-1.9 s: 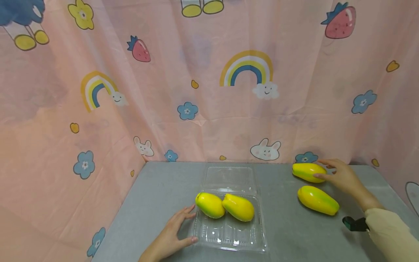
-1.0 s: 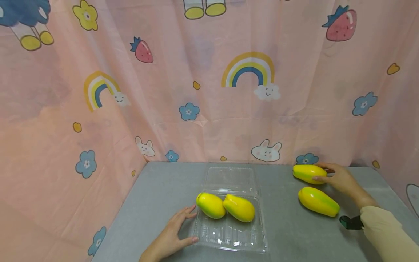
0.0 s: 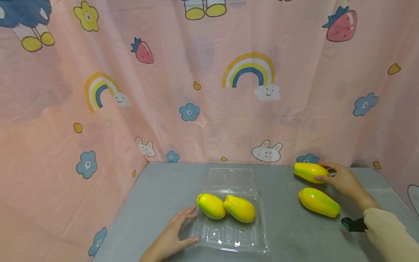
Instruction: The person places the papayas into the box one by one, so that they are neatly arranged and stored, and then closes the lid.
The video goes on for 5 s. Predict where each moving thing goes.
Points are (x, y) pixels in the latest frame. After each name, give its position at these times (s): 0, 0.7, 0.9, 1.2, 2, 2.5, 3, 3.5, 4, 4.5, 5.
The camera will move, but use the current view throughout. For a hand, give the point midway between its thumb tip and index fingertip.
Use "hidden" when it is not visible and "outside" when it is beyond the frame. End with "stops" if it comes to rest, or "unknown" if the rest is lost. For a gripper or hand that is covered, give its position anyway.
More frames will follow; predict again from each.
yellow-green papaya: (312, 172) (304, 171) (300, 171) (291, 172) (273, 184) (265, 188) (256, 197) (248, 203) (239, 208) (231, 214) (223, 218)
right hand: (320, 169) (314, 168) (310, 168) (302, 170) (284, 180) (276, 185) (267, 195) (259, 200) (250, 206) (242, 211) (235, 215)

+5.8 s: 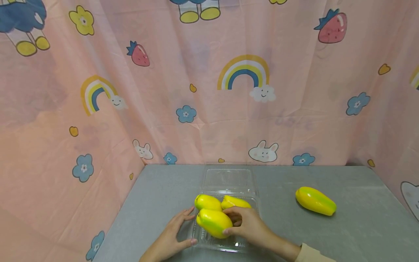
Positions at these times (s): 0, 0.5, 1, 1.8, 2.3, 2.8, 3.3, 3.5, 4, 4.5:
yellow-green papaya: (215, 223) (211, 226) (209, 229) stops
right hand: (227, 220) (224, 224) (221, 226) (220, 228) (220, 228) (222, 227) (231, 224) (236, 222) (252, 211) (276, 193)

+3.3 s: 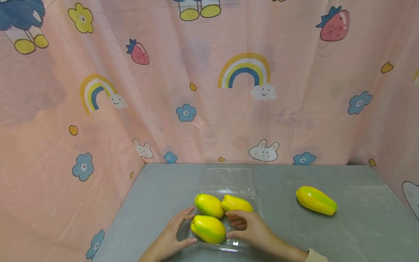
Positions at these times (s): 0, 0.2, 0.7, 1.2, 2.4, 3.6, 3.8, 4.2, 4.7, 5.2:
right hand: (231, 223) (236, 222) (253, 211) (276, 192) (306, 184) (311, 185) (312, 185) stops

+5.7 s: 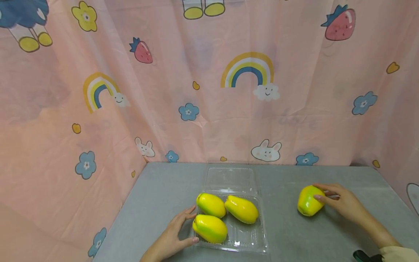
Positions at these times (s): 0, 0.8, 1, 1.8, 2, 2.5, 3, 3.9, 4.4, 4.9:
yellow-green papaya: (311, 200) (306, 197) (305, 197) (306, 198) (305, 198) (301, 198) (291, 198) (277, 198) (268, 205) (259, 211)
right hand: (317, 189) (315, 191) (313, 192) (313, 193) (312, 193) (308, 193) (300, 192) (287, 194) (276, 201) (267, 207)

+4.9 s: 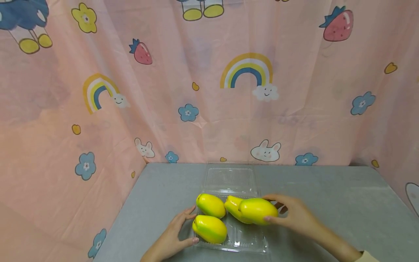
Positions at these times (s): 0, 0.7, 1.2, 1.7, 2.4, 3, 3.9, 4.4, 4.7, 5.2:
yellow-green papaya: (259, 211) (250, 218) (245, 222) (243, 226) (241, 230) stops
right hand: (267, 207) (258, 214) (254, 219) (252, 223) (250, 227) (249, 229) (248, 231) (249, 230) (248, 231) (251, 225)

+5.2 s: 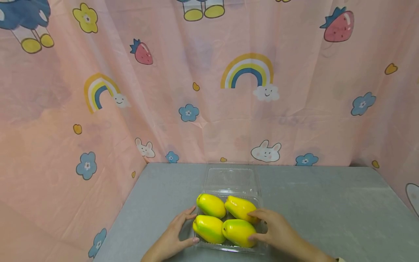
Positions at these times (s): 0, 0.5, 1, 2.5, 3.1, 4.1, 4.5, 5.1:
right hand: (252, 225) (253, 208) (251, 205) stops

